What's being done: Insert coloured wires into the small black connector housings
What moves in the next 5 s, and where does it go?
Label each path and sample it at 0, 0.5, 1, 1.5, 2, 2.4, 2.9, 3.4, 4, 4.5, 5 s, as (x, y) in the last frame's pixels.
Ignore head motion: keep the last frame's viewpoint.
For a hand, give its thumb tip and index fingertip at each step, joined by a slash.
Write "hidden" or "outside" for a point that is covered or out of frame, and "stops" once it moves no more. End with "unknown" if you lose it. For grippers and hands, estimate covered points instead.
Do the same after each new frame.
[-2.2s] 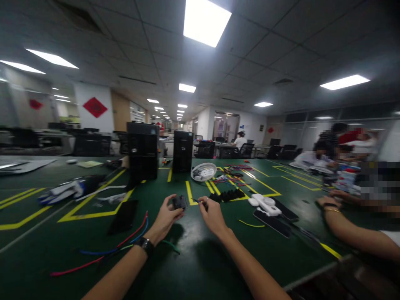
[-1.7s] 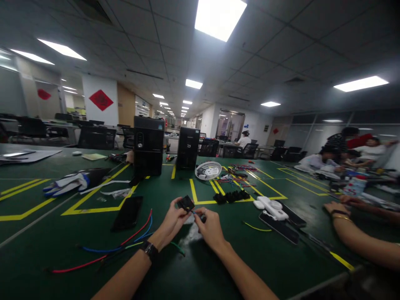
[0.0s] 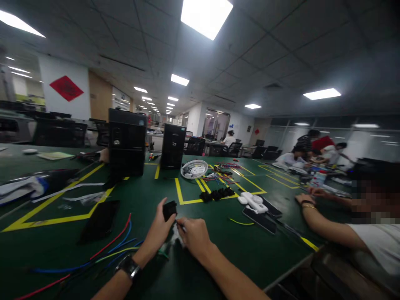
black connector housing: (169, 210) (167, 207) (165, 206) (123, 199) (161, 202) (166, 202) stops
black connector housing: (206, 197) (206, 197) (206, 197) (206, 197) (206, 197) (206, 197) (211, 199) (188, 217) (183, 214) (185, 215) (181, 213)
yellow-green wire: (241, 223) (241, 223) (241, 223) (241, 223) (252, 223) (243, 220) (231, 216) (220, 212) (193, 219) (193, 224) (191, 225)
blue wire: (179, 223) (176, 220) (173, 219) (164, 222) (151, 232) stops
left hand: (175, 214)/(167, 198) (173, 206)/(164, 195) (160, 198)/(161, 193) (120, 189)/(118, 186) (166, 190)/(165, 191) (164, 188)/(164, 187) (211, 203)/(207, 196) (195, 220)/(183, 209) (184, 220)/(181, 203) (191, 218)/(184, 205) (188, 213)/(181, 202)
right hand: (179, 226)/(176, 224) (175, 226)/(172, 219) (176, 222)/(173, 223) (162, 229)/(160, 234) (231, 218)/(227, 208) (234, 218)/(229, 218) (228, 219)/(225, 217) (225, 220)/(216, 212) (198, 224)/(191, 217) (196, 232)/(188, 222) (193, 233)/(188, 227)

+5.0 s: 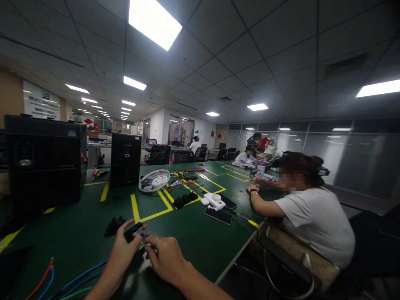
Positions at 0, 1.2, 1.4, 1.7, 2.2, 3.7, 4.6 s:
black connector housing: (134, 232) hidden hidden (133, 215) (126, 218) (132, 219) (132, 219)
red wire: (42, 280) (42, 280) (42, 280) (42, 280) outside (202, 222) (152, 197)
green wire: (91, 290) (91, 290) (91, 290) (91, 290) (90, 290) (220, 227) (220, 227)
yellow-green wire: (146, 242) (103, 261) (100, 276) (100, 276) (95, 278) (223, 224) (223, 224)
blue wire: (84, 274) (84, 274) (84, 274) (84, 274) (93, 267) hidden (182, 219)
blue wire: (48, 285) (48, 285) (48, 285) (48, 285) outside (224, 224) (224, 224)
blue wire: (81, 284) (81, 284) (81, 284) (81, 284) outside hidden (189, 225)
right hand: (148, 251)/(142, 245) (116, 258)/(113, 253) (105, 245)/(111, 215) (129, 228)/(129, 207) (114, 230)/(111, 212) (170, 241)/(170, 240) (157, 202)/(152, 201)

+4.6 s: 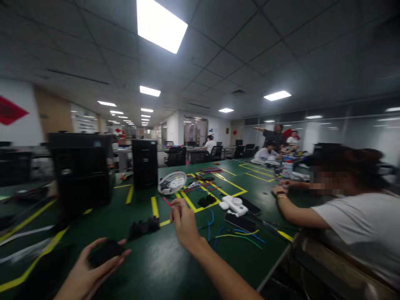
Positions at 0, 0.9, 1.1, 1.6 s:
red wire: (169, 204) (102, 275) (98, 278) (174, 267)
right hand: (174, 209)/(170, 208) (128, 268)/(119, 265) (126, 271)/(117, 267) (123, 279)/(121, 267)

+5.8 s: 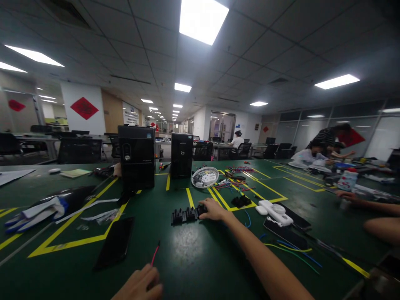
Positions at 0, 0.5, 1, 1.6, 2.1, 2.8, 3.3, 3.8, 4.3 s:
black connector housing: (238, 203) (238, 202) (175, 234) (176, 236) (174, 235) (171, 228) (170, 229) (172, 231) (153, 218)
red wire: (154, 254) hidden hidden outside stops
blue wire: (248, 218) (248, 218) (248, 218) (227, 223) (213, 243) (220, 244) (225, 242) (222, 246) (194, 222)
right hand: (202, 217)/(201, 202) (237, 207)/(234, 201) (170, 244)/(174, 219) (207, 223)/(204, 223) (188, 244)/(183, 245) (186, 245)/(181, 245) (185, 249)/(182, 243) (187, 238)/(184, 238) (192, 221)/(184, 224)

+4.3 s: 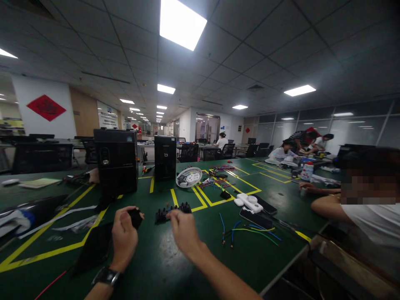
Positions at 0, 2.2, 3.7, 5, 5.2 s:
black connector housing: (134, 218) (195, 207) stops
black connector housing: (226, 195) (205, 195) (181, 227) (176, 223) (178, 222)
green wire: (258, 232) hidden (215, 203) (189, 230) (187, 233)
blue wire: (172, 212) hidden (88, 289) stops
left hand: (128, 214)/(135, 211) (167, 225)/(164, 219) (177, 218)/(176, 217) (183, 221)/(173, 216) (183, 222)/(173, 214)
right hand: (172, 214)/(166, 219) (203, 198)/(206, 194) (213, 203)/(212, 206) (191, 231)/(189, 232) (188, 238)/(186, 235)

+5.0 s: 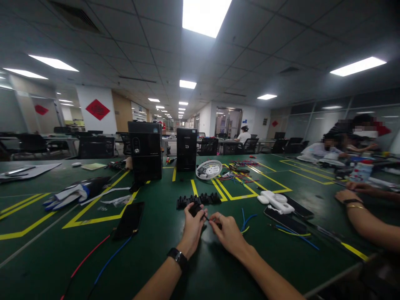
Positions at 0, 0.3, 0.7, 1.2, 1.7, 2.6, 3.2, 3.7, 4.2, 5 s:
black connector housing: (182, 203) (182, 203) (182, 203) (182, 203) (182, 203) (182, 203) (182, 203) (194, 200) (200, 199) (189, 207)
black connector housing: (195, 210) (194, 210) (194, 212) (180, 204) (182, 199) (224, 199) (224, 198) (246, 195) stops
green wire: (208, 219) (206, 222) (204, 223) (223, 198) (167, 233) stops
yellow-green wire: (245, 230) (245, 230) (245, 230) hidden hidden hidden hidden hidden (236, 218) (201, 204)
left hand: (202, 210)/(192, 204) (201, 212)/(192, 203) (191, 203)/(193, 203) (171, 197)/(175, 196) (175, 185)/(176, 185) unknown
right hand: (210, 221)/(207, 222) (207, 227)/(204, 224) (206, 226)/(204, 225) (219, 200)/(215, 205) (189, 215)/(189, 193) (224, 202)/(222, 189) (228, 202)/(224, 193) (239, 215)/(231, 208) (237, 220)/(235, 220) (204, 205)/(200, 199)

